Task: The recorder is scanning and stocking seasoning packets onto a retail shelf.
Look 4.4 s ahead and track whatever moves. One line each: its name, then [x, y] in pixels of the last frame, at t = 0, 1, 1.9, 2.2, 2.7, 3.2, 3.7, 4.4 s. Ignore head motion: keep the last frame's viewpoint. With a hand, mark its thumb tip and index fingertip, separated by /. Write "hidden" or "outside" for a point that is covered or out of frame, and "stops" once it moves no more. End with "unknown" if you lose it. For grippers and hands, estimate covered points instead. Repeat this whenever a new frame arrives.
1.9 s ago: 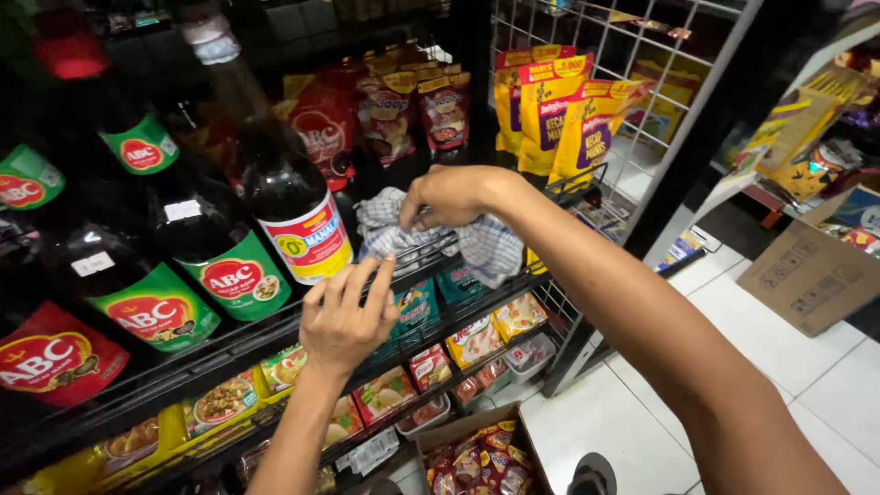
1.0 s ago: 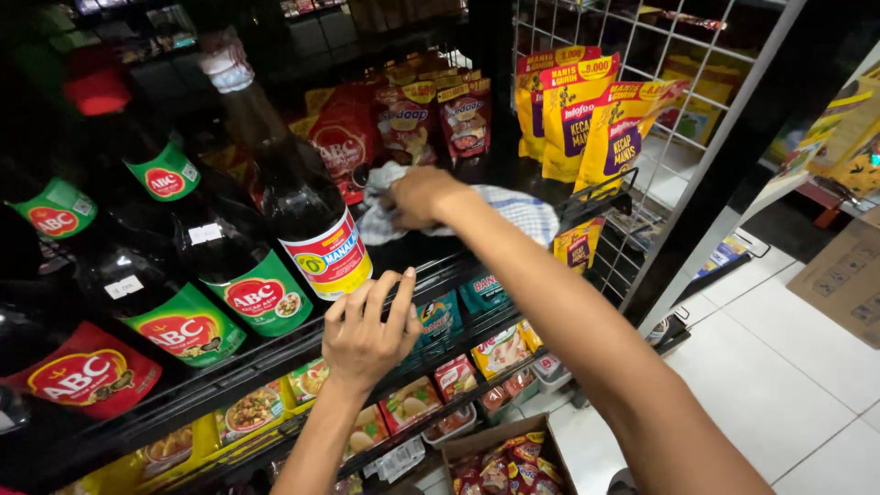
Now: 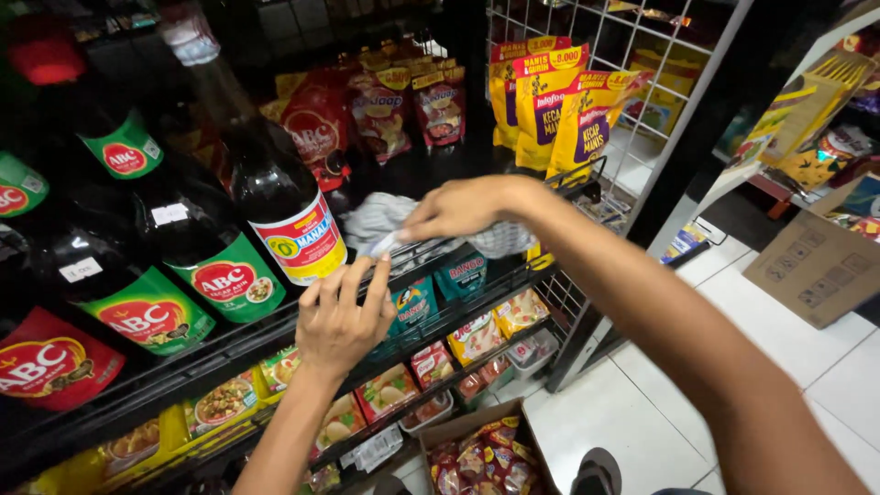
checkered cloth: [419, 231] [451, 225] [423, 227] [489, 177] [462, 251] [458, 286] [531, 321] outside
left hand: [383, 290]/[383, 256] [380, 287]/[383, 251] [384, 289]/[387, 257] [390, 292]/[388, 261] [389, 286]/[375, 257] [390, 289]/[373, 256] [385, 304]/[362, 262] outside
right hand: [403, 239]/[403, 237] [404, 227]/[419, 216] [429, 227]/[425, 222] [513, 155]/[510, 149] [474, 274]/[477, 249] [463, 300]/[462, 274] [532, 293]/[544, 290] outside/[491, 481]

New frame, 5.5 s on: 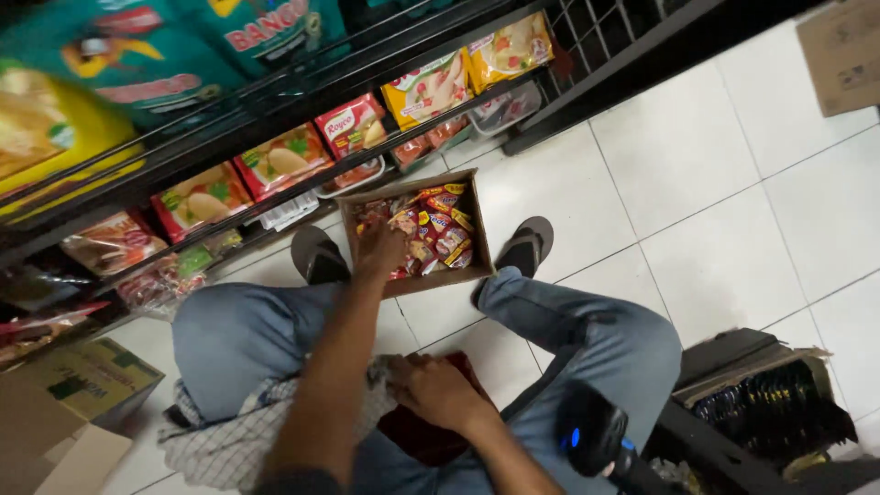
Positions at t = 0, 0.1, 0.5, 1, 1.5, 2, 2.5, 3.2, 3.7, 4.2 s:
checkered cloth: [254, 433] [256, 432] [257, 440] [265, 412] [264, 382] stops
black barcode scanner: [594, 430] [594, 430] [594, 430] [594, 430] [594, 430] [594, 430] [594, 430] [581, 397] [475, 423] [465, 417]
red seasoning packet: hidden hidden hidden [400, 228] [418, 271] [403, 287] [415, 264] [421, 245] [424, 264] [424, 269]
left hand: [398, 245]/[396, 241] [401, 246]/[401, 231] [415, 241]/[403, 219] [409, 233]/[407, 227] [384, 279]/[390, 272] [367, 268]/[382, 294] [371, 279]/[414, 278] [395, 357]/[416, 290] [373, 361]/[406, 301] [376, 371]/[407, 307]
right hand: [394, 393]/[392, 366] [399, 383]/[392, 361] [403, 385]/[404, 359] [400, 370]/[403, 345] [428, 311]/[417, 291] [412, 328]/[406, 318] [407, 340]/[424, 303] [564, 442]/[603, 410] [471, 468]/[489, 439] [488, 474]/[502, 421]

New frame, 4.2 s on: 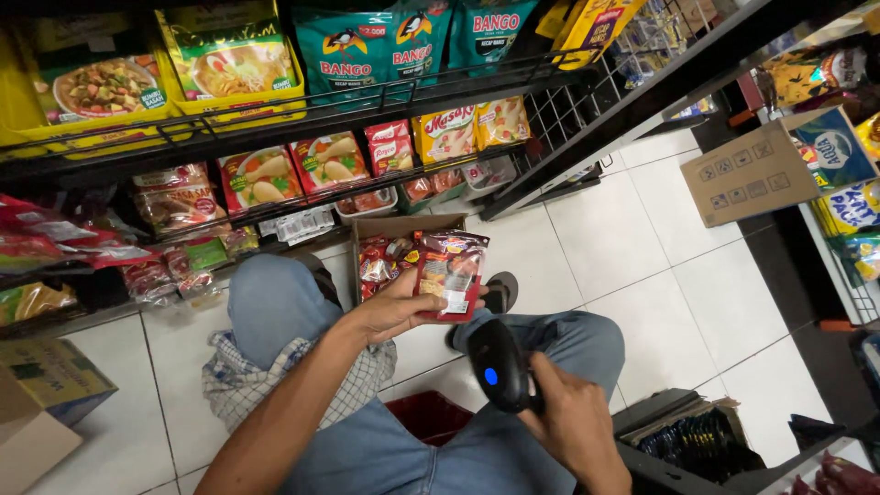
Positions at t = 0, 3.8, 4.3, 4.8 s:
black barcode scanner: [499, 366] [585, 369] stops
red seasoning packet: [448, 276] outside outside hidden
left hand: [445, 306]/[466, 266] [409, 237]/[412, 239] [423, 247]/[425, 248] [428, 245]/[429, 245]

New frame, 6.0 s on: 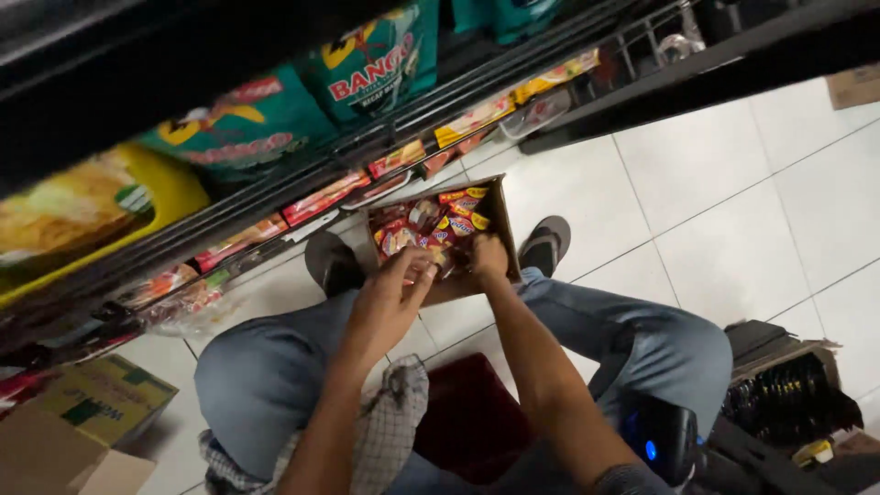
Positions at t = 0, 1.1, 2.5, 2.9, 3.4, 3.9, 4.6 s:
red seasoning packet: hidden [486, 350] [477, 389] [456, 358] [420, 299] [402, 263] [401, 278]
left hand: [432, 270]/[427, 256] [481, 351]/[483, 304] [460, 346]/[501, 355] [417, 325]/[483, 326] [372, 276]/[443, 274] [353, 248]/[414, 233] [351, 260]/[422, 246]
right hand: [472, 247]/[476, 244] [512, 358]/[507, 343] [506, 338]/[497, 342] [489, 385]/[490, 391] outside/[624, 476] outside outside

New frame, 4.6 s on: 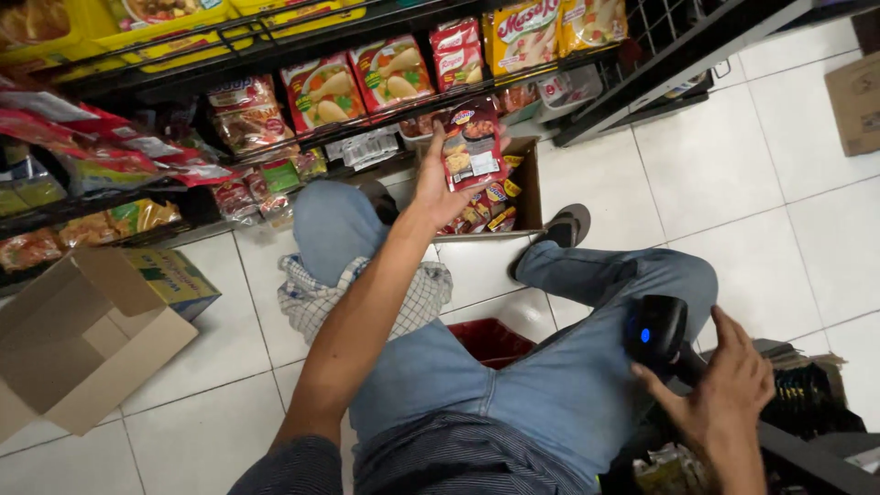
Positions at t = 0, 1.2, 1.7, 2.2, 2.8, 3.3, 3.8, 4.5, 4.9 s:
black barcode scanner: [657, 334] [549, 300] [546, 300] [552, 291] [552, 290] [549, 294] [549, 295] [621, 302] [664, 325]
red seasoning packet: [470, 144] [510, 185] [510, 187] [513, 182] [520, 195] [523, 200] [523, 202] [516, 198] [481, 201]
left hand: [435, 119]/[490, 120] [467, 131]/[539, 166] [469, 133]/[541, 167] [521, 204]/[526, 172] [520, 221]/[518, 177] [520, 227]/[523, 182] [520, 229]/[525, 186] [518, 218]/[521, 187] [487, 160]/[496, 176]
right hand: [637, 364]/[709, 310] [565, 340]/[582, 291] [562, 341]/[577, 297] [567, 335]/[584, 292] [570, 333]/[585, 289] [564, 337]/[581, 296] [565, 338]/[579, 296] [622, 353]/[645, 310] [657, 363]/[692, 329]

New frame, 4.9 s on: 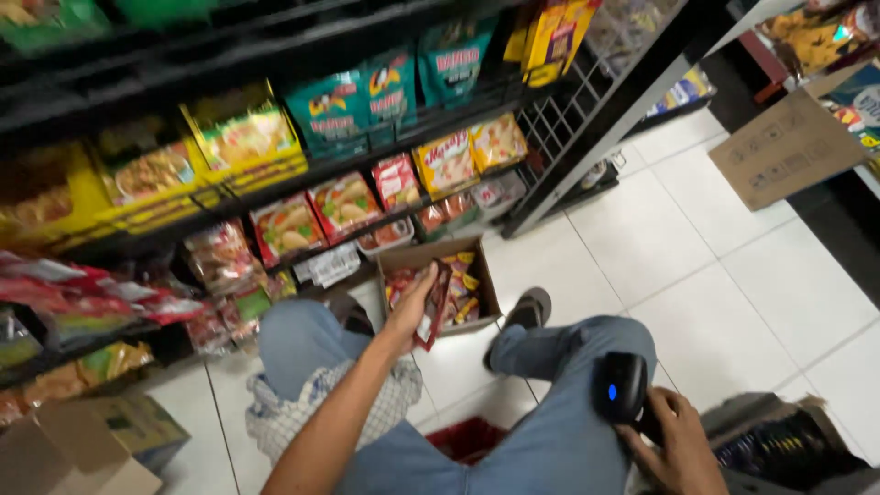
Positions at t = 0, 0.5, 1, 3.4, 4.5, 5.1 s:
black barcode scanner: [620, 388] hidden hidden hidden [664, 404] [664, 404]
red seasoning packet: [433, 302] [480, 336] [505, 214] outside hidden hidden
left hand: [431, 267]/[443, 279] [475, 296]/[486, 325] [442, 286]/[450, 299] [440, 289]/[440, 281] [462, 315]/[455, 313] [491, 317]/[486, 313]
right hand: [625, 426]/[646, 386] [570, 351]/[574, 297] [552, 172]/[545, 161] outside [568, 285]/[567, 282] [561, 271]/[562, 270]

